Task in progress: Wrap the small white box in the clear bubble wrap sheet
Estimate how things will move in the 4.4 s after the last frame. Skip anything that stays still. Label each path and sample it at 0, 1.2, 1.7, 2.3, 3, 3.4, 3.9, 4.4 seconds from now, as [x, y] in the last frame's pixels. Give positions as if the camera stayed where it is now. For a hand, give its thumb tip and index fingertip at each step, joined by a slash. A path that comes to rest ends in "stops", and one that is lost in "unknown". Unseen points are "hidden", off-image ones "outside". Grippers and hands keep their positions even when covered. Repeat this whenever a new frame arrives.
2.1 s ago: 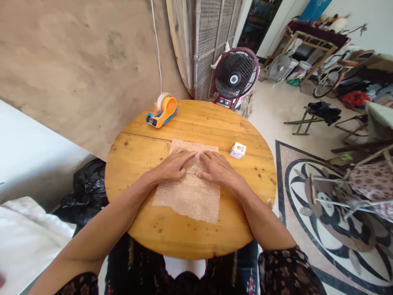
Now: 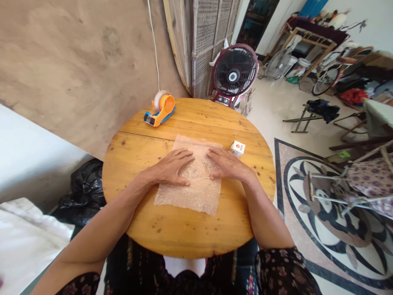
left hand: [189, 186]/[194, 159] [189, 179]/[192, 166] [190, 179]/[194, 166] [191, 179]/[195, 166] [192, 185]/[197, 166] stops
right hand: [211, 176]/[207, 155] [210, 164]/[208, 156] [213, 165]/[208, 156] [213, 164]/[207, 155] [212, 165]/[207, 153] [212, 165]/[208, 152] [211, 165]/[207, 152] [209, 169]/[208, 152]

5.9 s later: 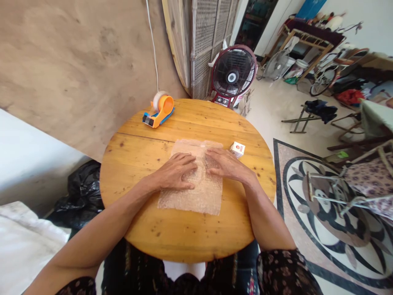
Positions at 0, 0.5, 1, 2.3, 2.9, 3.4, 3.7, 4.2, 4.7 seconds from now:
small white box: [238, 149] [238, 149] [238, 149] [237, 150] [222, 160] [195, 185] [198, 183] [197, 171] [194, 171]
left hand: [193, 188]/[198, 169] [193, 188]/[198, 170] [193, 189]/[197, 169] [192, 188]/[198, 169] [194, 188]/[199, 168] [190, 182]/[198, 169] [189, 183]/[199, 162] [193, 187]/[199, 158] [192, 187]/[198, 158]
right hand: [208, 171]/[204, 154] [210, 163]/[205, 157] [211, 163]/[205, 159] [235, 155]/[237, 137] [226, 167]/[221, 147] [200, 191]/[188, 178] [204, 188]/[192, 177] [199, 178]/[191, 164] [197, 178]/[189, 163]

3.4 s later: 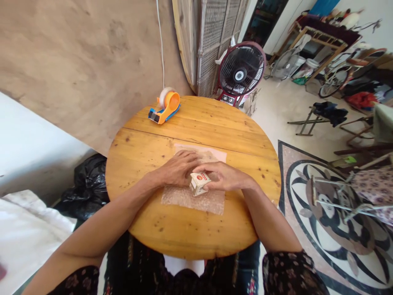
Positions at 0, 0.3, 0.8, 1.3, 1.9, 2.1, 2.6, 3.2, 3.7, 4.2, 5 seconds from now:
clear bubble wrap sheet: [195, 178] [195, 178] [196, 178] [195, 178] [195, 177] [195, 177] [196, 177] [195, 177] [195, 177] [198, 177] [203, 178]
small white box: [200, 183] [203, 181] [201, 169] [198, 169] [199, 169] [198, 169] [198, 169] [198, 170] [198, 169] [199, 169] [202, 170]
left hand: [194, 179]/[203, 167] [193, 181]/[203, 160] [196, 185]/[203, 156] [196, 185]/[203, 157] [196, 184]/[203, 160] [197, 184]/[204, 155] [198, 187]/[205, 154] [196, 183]/[204, 160] [196, 183]/[205, 159] [195, 176]/[204, 149] [191, 201]/[198, 198]
right hand: [204, 189]/[193, 175] [208, 187]/[196, 174] [203, 176]/[196, 161] [201, 177]/[193, 160] [199, 179]/[194, 161] [199, 180]/[194, 159] [201, 181]/[196, 160] [200, 177]/[194, 161] [199, 181]/[195, 161] [204, 170]/[199, 151] [210, 160]/[201, 147]

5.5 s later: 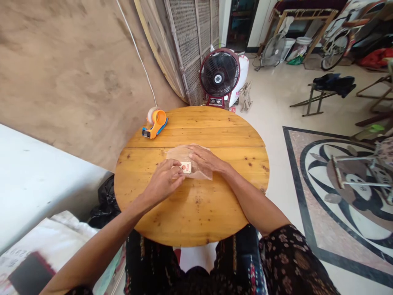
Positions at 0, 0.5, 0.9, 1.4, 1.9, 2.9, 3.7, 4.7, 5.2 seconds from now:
left hand: [182, 175]/[182, 175] [186, 165]/[185, 166] [186, 164]/[184, 165] [186, 163]/[184, 165] [187, 163]/[184, 164] [175, 167]/[170, 170] [178, 170]/[173, 170] [181, 165]/[178, 164] [181, 164]/[178, 164]
right hand: [189, 155]/[184, 147] [191, 150]/[186, 146] [191, 164]/[189, 157] [188, 164]/[185, 150] [188, 163]/[183, 158] [187, 165]/[181, 158] [187, 164]/[179, 162] stops

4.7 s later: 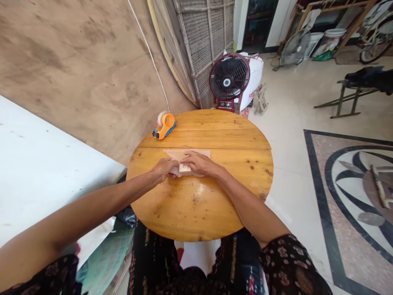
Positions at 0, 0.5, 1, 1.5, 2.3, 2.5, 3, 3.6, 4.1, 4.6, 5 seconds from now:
left hand: [181, 164]/[180, 164] [181, 163]/[179, 163] [182, 162]/[179, 163] [183, 162]/[180, 163] [183, 167]/[187, 166] [182, 167]/[188, 167] [182, 167]/[187, 166] [183, 168]/[187, 166] [183, 168]/[188, 165] stops
right hand: [188, 164]/[179, 163] [188, 164]/[178, 163] [188, 165]/[185, 159] [187, 164]/[185, 161] [188, 164]/[185, 161] [188, 164]/[185, 160] [190, 161]/[185, 161] [190, 161]/[190, 163] [189, 160]/[191, 163] [191, 161]/[198, 162] [192, 161]/[195, 161]

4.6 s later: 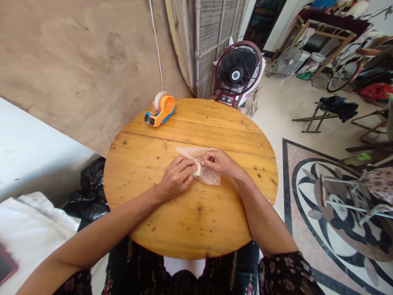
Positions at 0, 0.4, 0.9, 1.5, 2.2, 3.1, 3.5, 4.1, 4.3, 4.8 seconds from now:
left hand: [191, 171]/[199, 169] [189, 174]/[200, 169] [191, 173]/[200, 170] [194, 173]/[197, 173] [195, 174]/[200, 172] [195, 173]/[200, 173] [194, 173]/[199, 174] [195, 173]/[198, 173] [192, 172]/[201, 170] [189, 172]/[206, 158]
right hand: [201, 163]/[208, 166] [203, 164]/[205, 164] [206, 157]/[204, 155] [226, 171]/[222, 170] [220, 173]/[219, 177] [211, 172]/[215, 178] [209, 171]/[213, 173] [205, 166]/[206, 169] [204, 163]/[204, 167] [200, 161]/[199, 165]

